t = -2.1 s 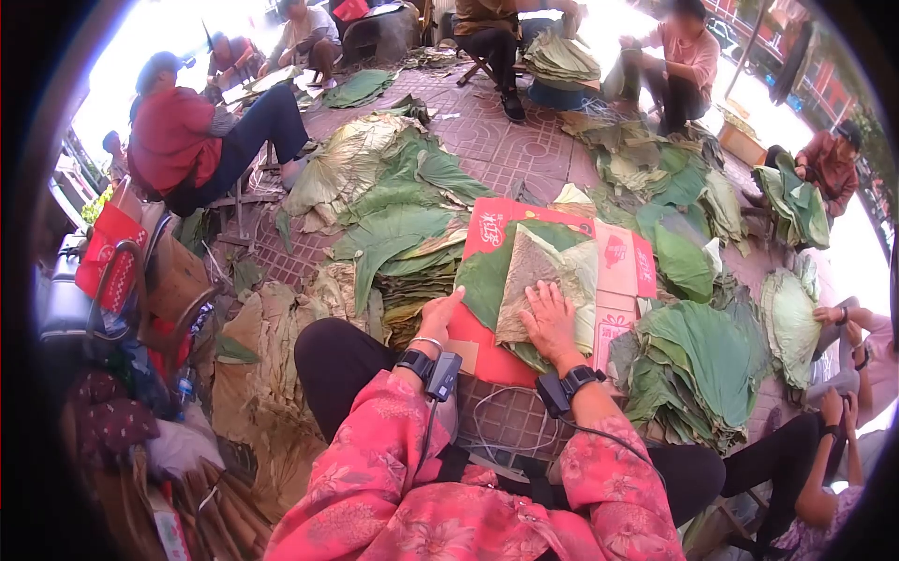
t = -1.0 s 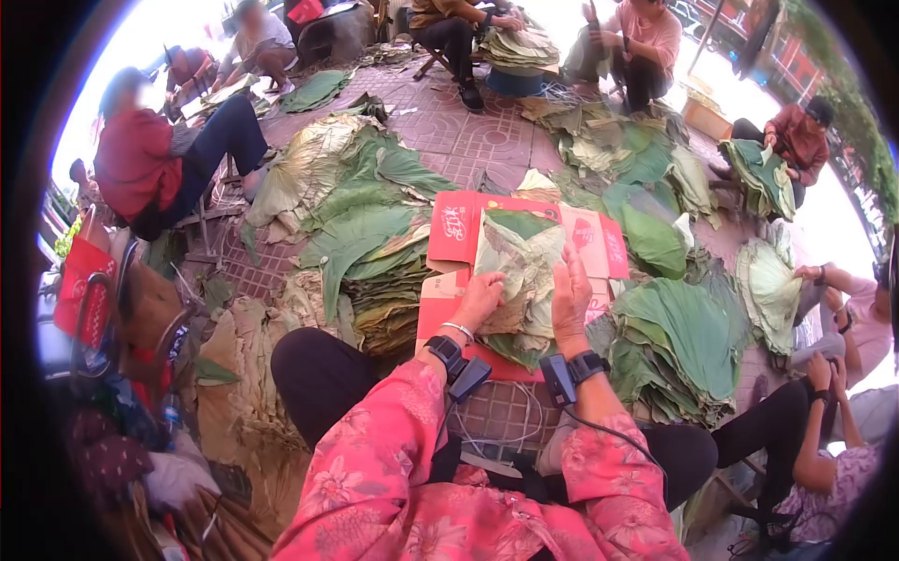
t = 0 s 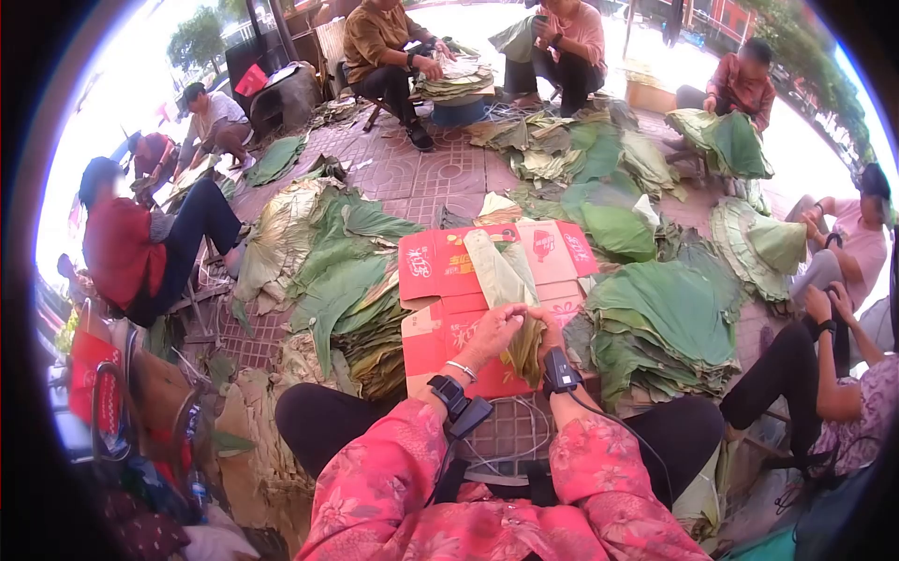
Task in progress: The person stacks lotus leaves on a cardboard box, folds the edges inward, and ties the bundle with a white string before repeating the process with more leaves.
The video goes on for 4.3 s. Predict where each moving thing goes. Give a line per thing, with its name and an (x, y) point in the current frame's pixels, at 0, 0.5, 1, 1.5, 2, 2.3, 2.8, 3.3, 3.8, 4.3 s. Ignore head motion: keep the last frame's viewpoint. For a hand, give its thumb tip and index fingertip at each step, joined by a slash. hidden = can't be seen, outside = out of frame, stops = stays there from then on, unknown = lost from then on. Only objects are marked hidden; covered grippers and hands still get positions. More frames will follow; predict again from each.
folded lotus leaf bundle: (507, 297) (515, 304) (473, 306) (452, 302) (444, 301) (456, 300) (479, 306) (489, 293) (489, 290) (493, 298)
left hand: (520, 316)/(526, 308) (491, 298)/(487, 296) (478, 316)/(486, 307) (463, 320)/(466, 306) (453, 329)/(464, 312) (473, 325)/(468, 308) (475, 303)/(454, 289) (515, 298)/(505, 271) (512, 289)/(511, 265) (495, 292)/(497, 273)
right hand: (532, 310)/(517, 306) (546, 320)/(527, 314) (517, 327)/(495, 313) (491, 344)/(482, 313) (460, 361)/(463, 309) (477, 333)/(495, 297) (494, 339)/(495, 327) (509, 321)/(527, 305) (479, 330)/(508, 292) (481, 326)/(507, 297)

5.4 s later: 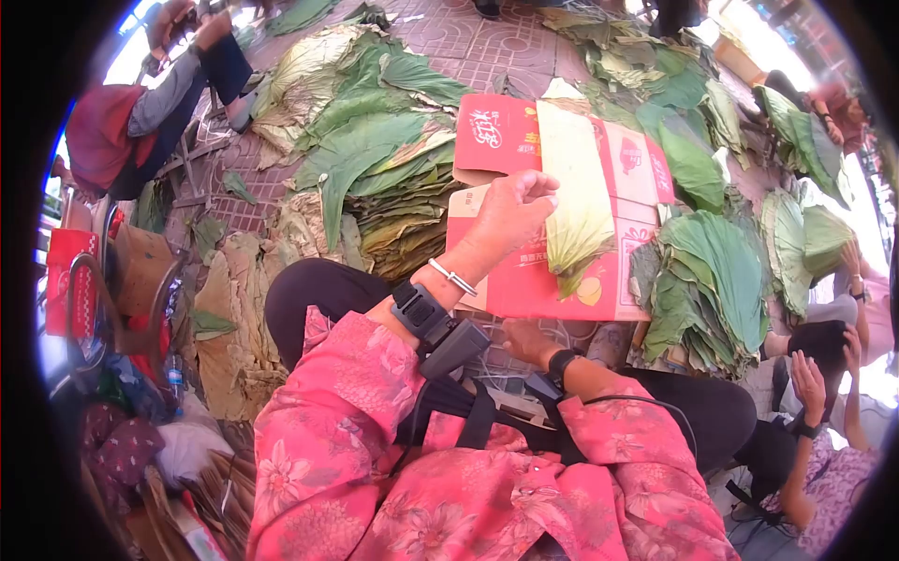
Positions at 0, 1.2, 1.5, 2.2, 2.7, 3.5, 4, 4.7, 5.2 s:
folded lotus leaf bundle: (575, 194) (550, 136) (598, 190) (576, 200) (561, 205) (561, 202) (564, 201) (574, 211) (574, 211)
white string: hidden (607, 228) (586, 216) (537, 188) (528, 202) (577, 200) (586, 199) (564, 215) (572, 206)
left hand: (553, 201)/(554, 189) (553, 162)/(558, 147) (593, 229)/(599, 204) (572, 238)/(569, 215) (544, 209)/(535, 193) (583, 222)/(580, 206) (581, 202)/(583, 210) (564, 208)/(567, 199) (575, 211)/(573, 201)
right hand: (508, 342)/(508, 336) (645, 255)/(643, 257) (613, 234)/(607, 228) (615, 233)/(612, 230) (554, 219)/(553, 203) (592, 199)/(585, 179) (603, 144)/(594, 134) (577, 212)/(571, 207) (589, 205)/(587, 202)

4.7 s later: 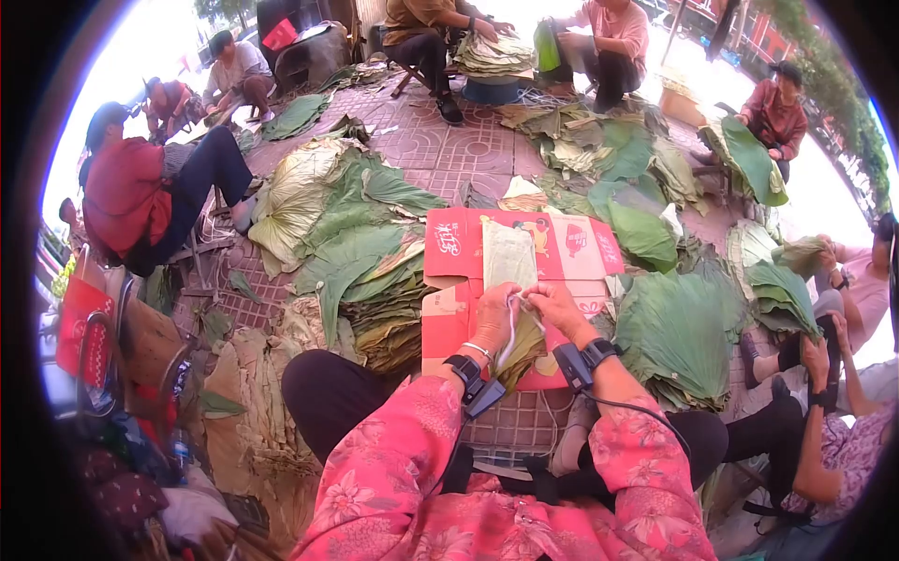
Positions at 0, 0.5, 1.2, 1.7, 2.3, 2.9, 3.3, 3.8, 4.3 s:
white string: (515, 303) (520, 295) (527, 301) (541, 295) (536, 288) (529, 302) (533, 308) (527, 300) (527, 303)
left hand: (515, 297)/(516, 289) (522, 298)/(519, 290) (521, 311)/(514, 310) (533, 302)/(530, 298) (533, 294)/(533, 301) (526, 298)/(527, 287) (524, 296)/(525, 292) (525, 295)/(520, 292) (501, 302)/(496, 291)
right hand: (525, 299)/(521, 296) (533, 291)/(532, 289) (546, 303)/(554, 303) (547, 294)/(554, 296) (551, 283)/(546, 286) (537, 306)/(535, 303) (539, 301)/(536, 297) (532, 297)/(529, 295) (553, 306)/(553, 302)

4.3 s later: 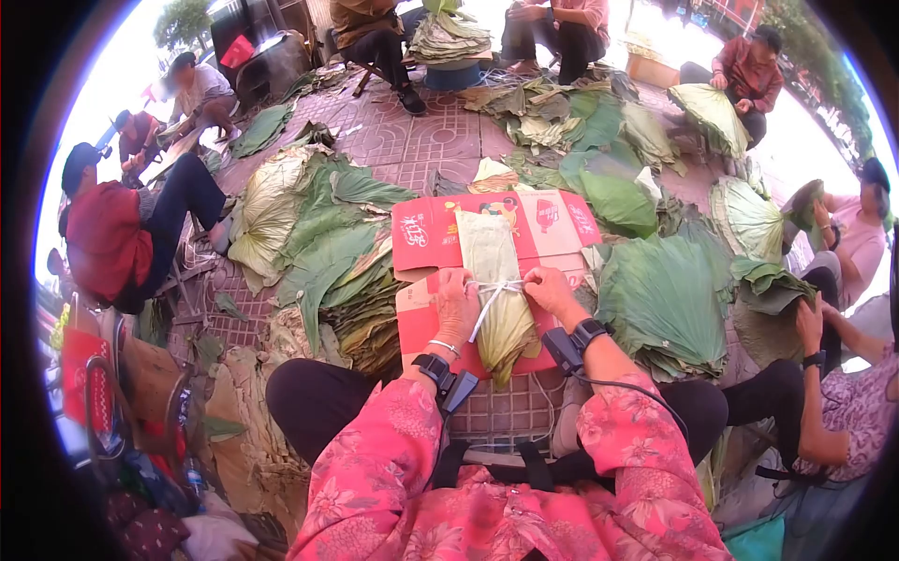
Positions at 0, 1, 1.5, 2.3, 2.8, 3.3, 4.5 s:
folded lotus leaf bundle: (496, 289) (496, 289) (496, 289) (491, 283) (531, 314) (762, 402) hidden
white string: (500, 286) hidden hidden (484, 297) (530, 321) (759, 437) hidden
left hand: (473, 288)/(467, 277) (509, 308)/(478, 268) (510, 336)/(481, 287) (501, 349)/(478, 310) (517, 354)/(524, 326) (546, 362)/(552, 349) (525, 407)/(526, 400)
right hand: (528, 286)/(528, 281) (471, 272)/(476, 248) (482, 277)/(483, 250) (489, 310)/(502, 276) (542, 320)/(539, 314) (772, 434)/(774, 411) (695, 355)/(697, 326)

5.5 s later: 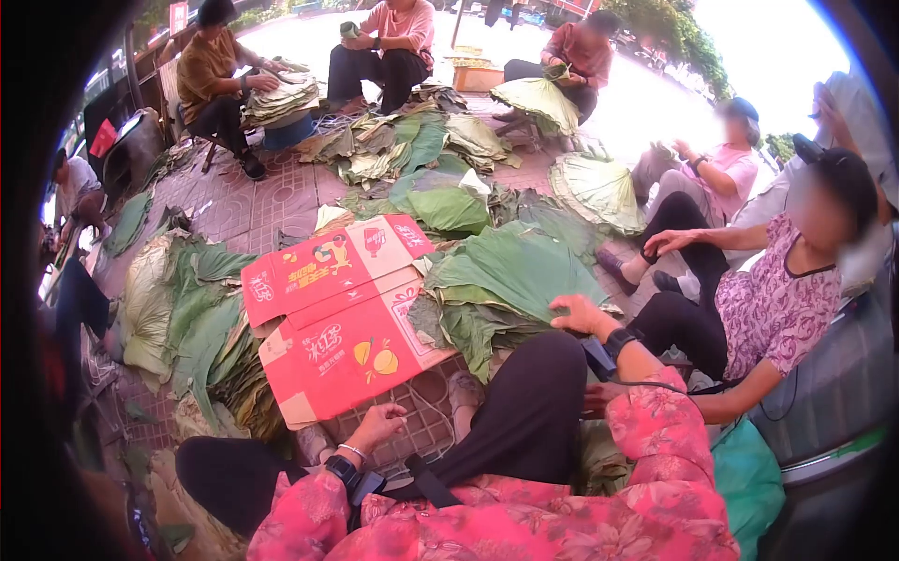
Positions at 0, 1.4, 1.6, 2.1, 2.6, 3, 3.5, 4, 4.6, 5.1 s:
dark green lotus leaf: (517, 271) (480, 293) (440, 259) (315, 209) (320, 311) (327, 317) stops
yellowish green lotus leaf with dry edge: hidden (507, 275) (507, 275) (507, 275) (507, 275) (507, 275) (507, 275) (518, 264) (558, 235) (533, 186)
left hand: (405, 421)/(405, 414) (441, 298)/(447, 296) (418, 259)/(428, 256) (253, 208)/(259, 206) (288, 360)/(289, 366) (282, 364)/(288, 372) (316, 373)/(313, 366) (340, 381)/(340, 375) (353, 384)/(348, 353) (430, 316)/(422, 291)
right hand: (555, 323)/(552, 307) (513, 371)/(517, 340) (505, 313)/(513, 305) (408, 177)/(400, 159) (389, 339)/(384, 331) (394, 351)/(392, 333) (560, 325)/(550, 301) (566, 306)/(563, 298) (622, 217)/(612, 219) (567, 195)/(567, 189)

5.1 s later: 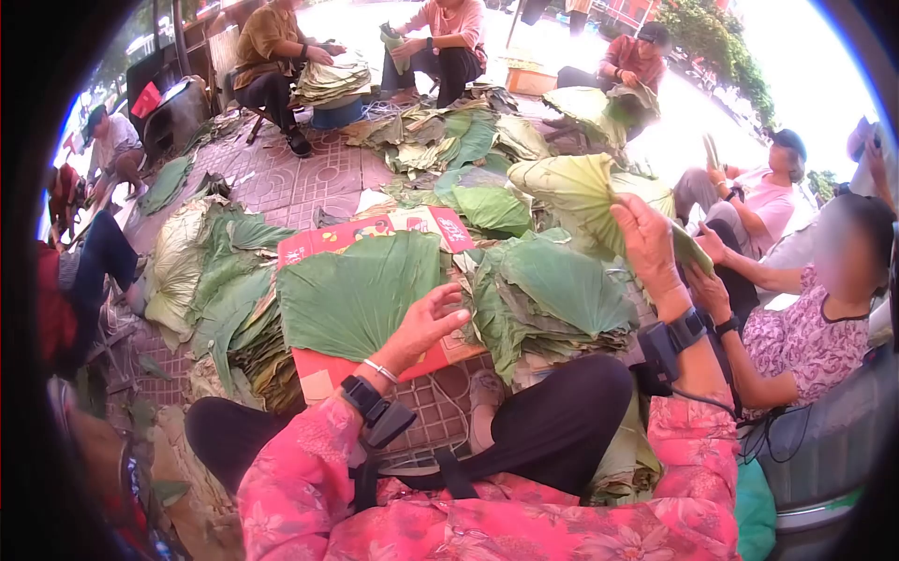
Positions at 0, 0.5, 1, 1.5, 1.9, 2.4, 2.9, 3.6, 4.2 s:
yellowish green lotus leaf with dry edge: (583, 196) (476, 304) (454, 300) (413, 264) (366, 198) (370, 285) (368, 298) stops
green lotus leaf: (559, 283) (559, 283) (559, 283) (559, 283) (559, 283) (559, 283) (559, 283) (559, 283) (606, 276)
pale torn lotus leaf piece: hidden (404, 293) (451, 294) (499, 295) (553, 266) (553, 266) (553, 266) (553, 266) (567, 256)
left hand: (467, 311)/(461, 286) (456, 332)/(461, 321) (432, 317)/(445, 312) (413, 286)/(426, 277) (298, 246)/(309, 234) (303, 318)/(300, 322) (287, 332)/(251, 333) (377, 368)/(373, 345) (376, 367)/(373, 343)
right hand: (616, 209)/(616, 204) (496, 329)/(495, 324) (480, 345)/(477, 318) (513, 313)/(473, 335) (449, 250)/(455, 244) (428, 306)/(431, 304) (436, 323)/(439, 324) (624, 306)/(622, 299) (672, 370)/(637, 383)

